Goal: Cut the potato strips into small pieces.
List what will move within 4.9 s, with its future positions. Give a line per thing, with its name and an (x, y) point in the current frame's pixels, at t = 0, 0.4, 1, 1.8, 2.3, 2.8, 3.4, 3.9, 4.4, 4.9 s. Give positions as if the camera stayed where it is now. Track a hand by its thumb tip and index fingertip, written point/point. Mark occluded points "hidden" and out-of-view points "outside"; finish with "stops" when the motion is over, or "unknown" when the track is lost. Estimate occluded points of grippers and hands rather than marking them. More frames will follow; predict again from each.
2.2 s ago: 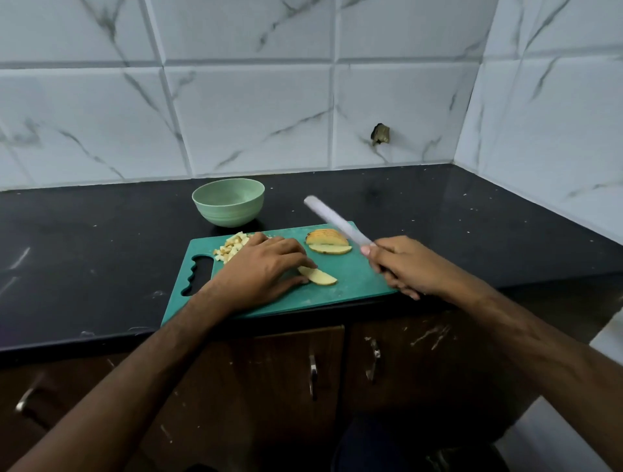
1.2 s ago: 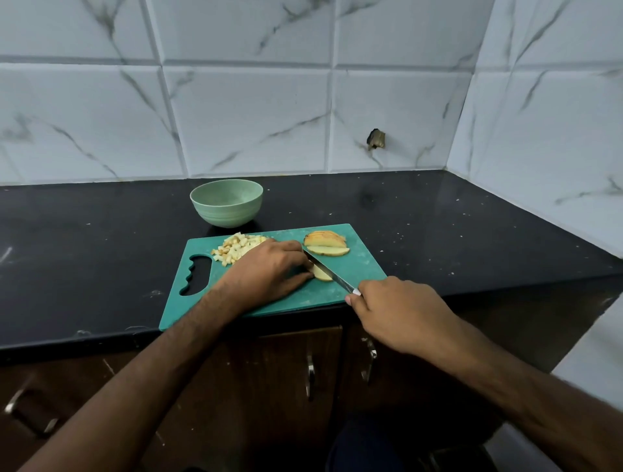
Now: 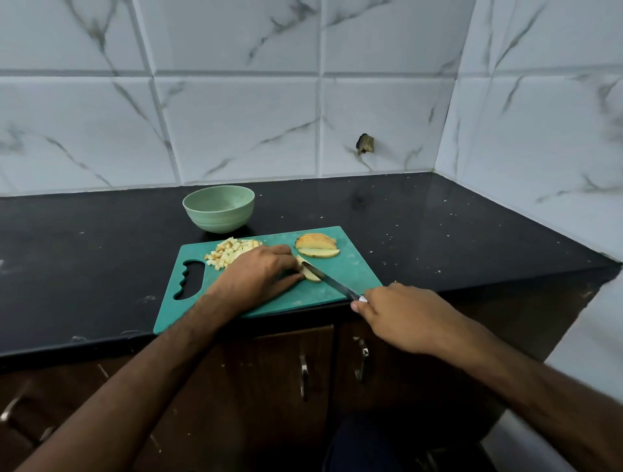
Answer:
kitchen knife: (343, 289) (327, 278) (322, 284) (335, 273) (333, 284) (325, 286) (319, 287) (316, 282) (310, 287) (304, 288)
thin potato strip: hidden hidden hidden (303, 273) (294, 276) (289, 277) (290, 276) (288, 277) (285, 279) (281, 280)
left hand: (304, 276)/(301, 270) (304, 272)/(296, 272) (303, 273)/(300, 273) (297, 274)/(293, 271) (286, 281)/(285, 276) (280, 281)/(284, 278) (280, 281)/(285, 276) (280, 282)/(281, 280) (276, 283)/(280, 280) (276, 282)/(267, 272)
right hand: (349, 300)/(371, 318) (333, 286)/(352, 303) (325, 293)/(343, 305) (343, 282)/(365, 305) (343, 293)/(367, 316) (335, 296)/(357, 318) (325, 297)/(344, 318) (323, 293)/(343, 314) (316, 296)/(337, 318) (313, 301)/(335, 323)

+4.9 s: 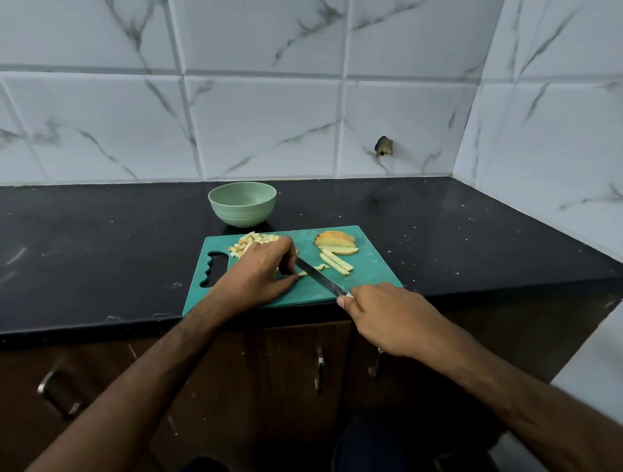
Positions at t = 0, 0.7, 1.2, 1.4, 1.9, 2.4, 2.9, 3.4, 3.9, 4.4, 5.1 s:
kitchen knife: (327, 282) (366, 231) (383, 203) (382, 203) (381, 205) (376, 208) (358, 267) (360, 265) (359, 279) (356, 276) (355, 266)
potato strip: (334, 265) (334, 265) (334, 265) (334, 265) (336, 265) (315, 269) stops
left hand: (298, 276)/(291, 265) (307, 267)/(314, 262) (300, 252)/(297, 255) (306, 249)/(304, 246) (325, 259)/(323, 255) (305, 276)/(308, 262) (290, 276)/(315, 265) (296, 274)/(317, 266) stops
right hand: (336, 294)/(356, 317) (377, 242)/(391, 267) (386, 216)/(387, 241) (385, 215)/(385, 242) (385, 217)/(384, 243) (379, 218)/(381, 244) (369, 272)/(388, 301) (368, 271)/(389, 297) (365, 286)/(384, 305) (363, 281)/(381, 292) (363, 274)/(386, 298)

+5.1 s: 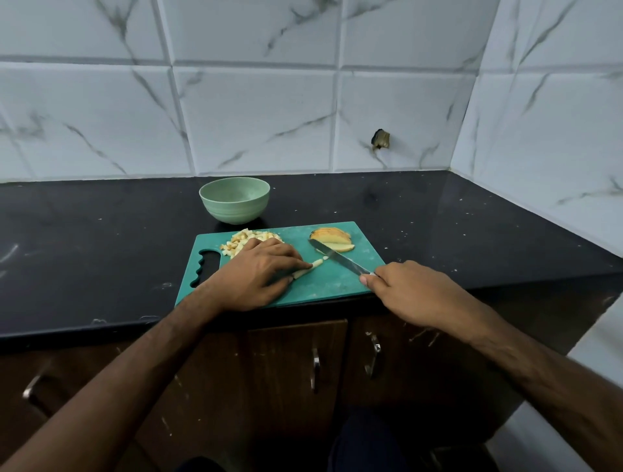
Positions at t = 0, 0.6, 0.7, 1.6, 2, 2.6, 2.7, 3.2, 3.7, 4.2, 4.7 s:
kitchen knife: (350, 265) (344, 272) (342, 274) (336, 284) (334, 284) (330, 288) (330, 286) (328, 294) (353, 241) (362, 203) (367, 199)
left hand: (292, 275)/(310, 265) (294, 275)/(309, 265) (294, 276)/(306, 266) (296, 274)/(300, 268) (293, 277)/(296, 271) (296, 278)/(295, 275) (297, 279)/(293, 276) (292, 280)/(285, 279) (295, 269)/(303, 258) (317, 266)/(323, 259) (319, 261)/(327, 257)
right hand: (359, 272)/(382, 296) (353, 279)/(376, 304) (352, 282)/(375, 307) (346, 294)/(373, 320) (344, 295)/(372, 318) (339, 296)/(366, 321) (337, 295)/(363, 319) (337, 303)/(364, 326) (367, 251)/(388, 274) (368, 215)/(375, 240) (373, 214)/(375, 238)

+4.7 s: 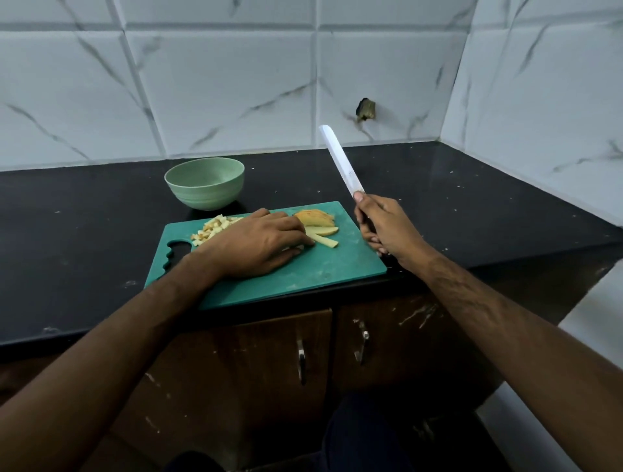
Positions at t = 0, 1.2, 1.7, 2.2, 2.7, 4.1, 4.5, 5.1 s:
kitchen knife: (349, 176) (348, 177) (347, 177) (349, 178) (333, 206) (338, 258) (341, 249) (345, 259)
potato strip: (322, 239) (317, 237) (313, 239) (301, 247) (295, 248) (289, 250) stops
left hand: (299, 248)/(309, 242) (292, 236)/(300, 224) (287, 238)/(298, 228) (287, 250)/(276, 247) (273, 260)/(283, 256) stops
right hand: (356, 192)/(359, 219) (355, 192)/(358, 221) (355, 193)/(357, 223) (355, 194)/(359, 223) (347, 214)/(353, 239) (348, 265)/(374, 290) (351, 259)/(374, 282) (357, 269)/(374, 270)

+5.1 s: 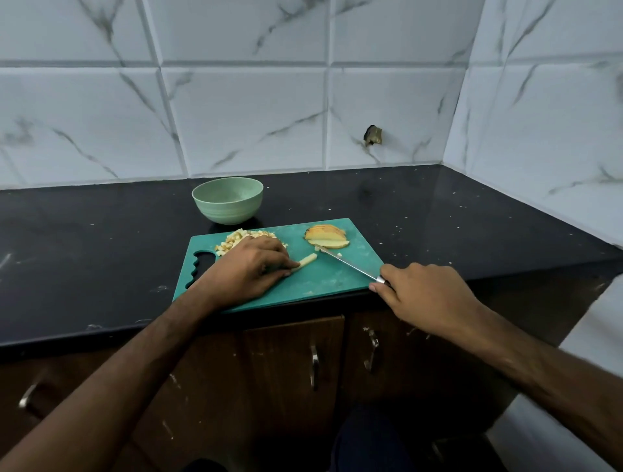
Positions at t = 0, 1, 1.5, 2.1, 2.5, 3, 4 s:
kitchen knife: (358, 270) (337, 266) (331, 260) (345, 267) (340, 263) (335, 267) (328, 273)
right hand: (369, 278)/(384, 280) (349, 274)/(369, 296) (338, 264)/(357, 276) (357, 275)/(383, 299) (351, 270)/(376, 296) (346, 272)/(370, 298) (337, 280)/(361, 304)

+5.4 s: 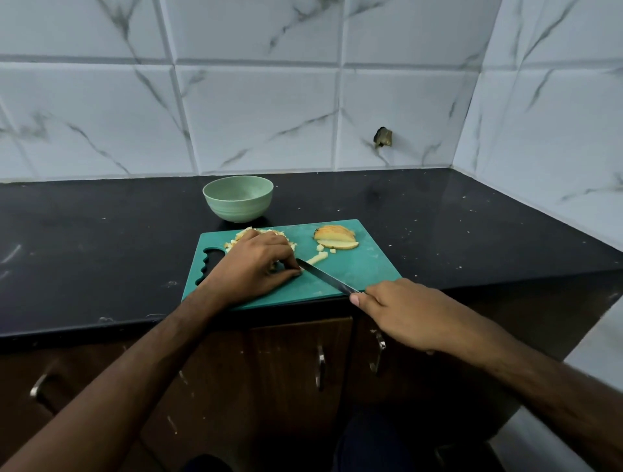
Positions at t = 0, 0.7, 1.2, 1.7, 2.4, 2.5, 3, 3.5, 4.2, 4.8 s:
kitchen knife: (336, 282) (362, 269) (379, 196) (377, 198) (376, 198) (376, 197) (374, 199) (364, 265) (346, 276) (347, 276)
potato slice: (338, 244) (338, 244) (338, 244) (338, 244) (344, 244) (345, 244) (325, 266) (329, 266) (328, 269) (326, 264)
left hand: (300, 271)/(294, 271) (291, 263)/(288, 262) (325, 260)/(339, 250) (300, 243)/(299, 244) (338, 241)/(339, 238) (340, 240)/(337, 237) (315, 267)/(319, 263) (323, 266)/(320, 265) (322, 270)/(320, 266) (324, 265)/(321, 252)
right hand: (348, 290)/(378, 318) (378, 273)/(409, 295) (384, 208)/(386, 235) (381, 213)/(384, 237) (381, 212)/(384, 237) (381, 212)/(384, 238) (379, 213)/(383, 238) (376, 269)/(398, 300) (350, 283)/(372, 307) (350, 285)/(368, 305)

